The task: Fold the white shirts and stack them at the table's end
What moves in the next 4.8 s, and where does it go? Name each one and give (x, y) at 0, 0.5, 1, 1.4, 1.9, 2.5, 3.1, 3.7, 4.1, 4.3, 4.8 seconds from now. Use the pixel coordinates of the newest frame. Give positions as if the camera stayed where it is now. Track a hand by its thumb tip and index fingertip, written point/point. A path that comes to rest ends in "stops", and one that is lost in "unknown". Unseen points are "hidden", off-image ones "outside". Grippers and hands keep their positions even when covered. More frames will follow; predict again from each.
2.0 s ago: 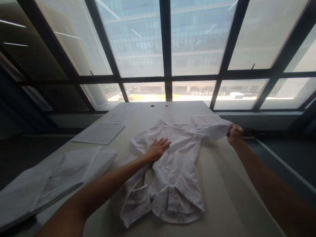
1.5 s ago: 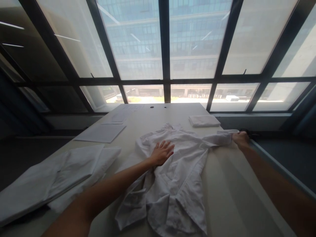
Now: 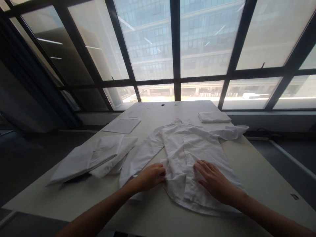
white long-sleeved shirt: (193, 161) (193, 164) (193, 162) (195, 163) (200, 163) (200, 166) (194, 164) (194, 162) (195, 161) (194, 161) (201, 154)
left hand: (165, 181)/(165, 179) (166, 195)/(163, 200) (165, 144)/(163, 138) (158, 139)/(158, 135) (167, 159)/(166, 155) (156, 177)/(160, 174) (175, 139)/(173, 136) (203, 140)/(202, 135) (202, 141)/(202, 135) (203, 137)/(204, 132) unknown
right hand: (200, 180)/(193, 167) (203, 167)/(200, 160) (206, 144)/(205, 138) (211, 146)/(209, 140) (217, 145)/(214, 139) (216, 146)/(214, 140) (201, 158)/(199, 150) (236, 132)/(241, 127) unknown

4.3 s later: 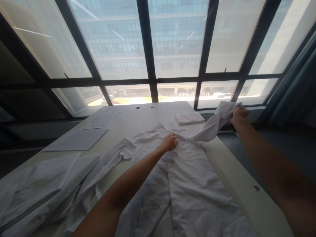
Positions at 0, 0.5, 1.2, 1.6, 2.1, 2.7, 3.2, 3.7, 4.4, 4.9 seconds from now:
white long-sleeved shirt: (173, 171) (175, 172) (176, 171) (179, 171) (180, 171) (179, 172) (179, 170) (176, 175) (177, 175) (180, 171)
right hand: (237, 107)/(234, 104) (179, 148)/(174, 145) (203, 144)/(201, 145) (209, 145)/(207, 147) (210, 147)/(207, 144) (207, 146)/(204, 144) (205, 145)/(203, 144) (207, 145)/(205, 145) (204, 147)/(205, 148) (213, 144)/(210, 146)

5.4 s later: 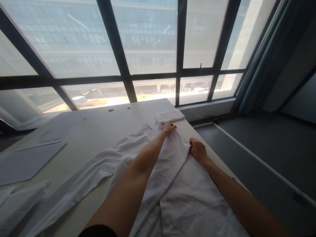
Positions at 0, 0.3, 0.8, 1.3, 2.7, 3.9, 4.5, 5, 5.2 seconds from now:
white long-sleeved shirt: (163, 175) (163, 175) (164, 177) (163, 181) (160, 183) (156, 195) (158, 189) (158, 190) (157, 192)
right hand: (193, 146)/(190, 145) (196, 145)/(193, 143) (189, 153)/(188, 144) (190, 166)/(189, 154) (130, 154)/(130, 145) (136, 143)/(138, 148) (149, 174)/(149, 168) (159, 171)/(164, 165) (165, 182)/(169, 183)

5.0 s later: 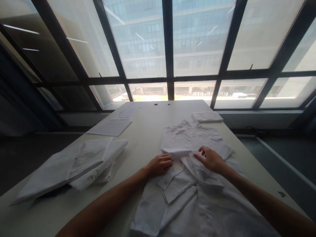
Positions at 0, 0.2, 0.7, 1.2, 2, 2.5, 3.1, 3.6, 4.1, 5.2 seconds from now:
white long-sleeved shirt: (194, 168) (194, 169) (195, 170) (193, 167) (192, 165) (192, 165) (190, 167) (188, 166) (186, 163) (185, 163)
left hand: (171, 165)/(171, 169) (172, 164)/(178, 163) (170, 161)/(174, 156) (166, 129)/(170, 126) (169, 131)/(165, 133) (166, 136)/(165, 135) (178, 136)/(177, 130) (168, 130)/(165, 126) (163, 124)/(163, 124) (165, 142)/(165, 136)
right hand: (196, 155)/(199, 153) (200, 165)/(204, 167) (230, 147)/(225, 149) (233, 167)/(226, 167) (231, 195)/(226, 179) (225, 187)/(223, 174) (200, 141)/(200, 135) (207, 132)/(210, 128) (203, 130)/(206, 126) (204, 134)/(200, 129)

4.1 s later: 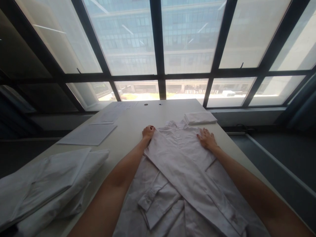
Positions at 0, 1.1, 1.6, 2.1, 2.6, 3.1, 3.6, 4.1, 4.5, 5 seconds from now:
left hand: (154, 128)/(154, 128) (156, 149)/(156, 142) (197, 137)/(199, 132) (200, 137)/(202, 130) (196, 138)/(195, 133) (187, 135)/(185, 132) (151, 186)/(146, 186) (140, 184)/(132, 188) (137, 188)/(132, 192) (189, 129)/(186, 131)
right hand: (198, 134)/(201, 129) (199, 139)/(195, 133) unknown

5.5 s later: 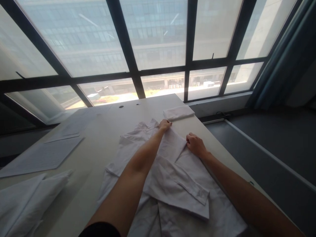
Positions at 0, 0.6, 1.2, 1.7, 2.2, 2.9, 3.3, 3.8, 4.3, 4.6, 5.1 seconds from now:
left hand: (172, 123)/(171, 125) (175, 131)/(175, 127) (177, 131)/(173, 124) (176, 130)/(172, 124) (147, 136)/(150, 129) (113, 170)/(117, 163) (113, 170)/(117, 165) (111, 171)/(111, 174) (121, 162)/(126, 155) (134, 152)/(133, 144) (127, 145)/(122, 139)
right hand: (188, 142)/(187, 142) (176, 142)/(174, 135) (192, 140)/(190, 135) (191, 139)/(188, 137) (175, 139)/(179, 132) (138, 138)/(137, 137) (123, 139)/(124, 136) (125, 137)/(126, 134) (121, 140)/(120, 137) (151, 134)/(151, 128) (159, 130)/(162, 124)

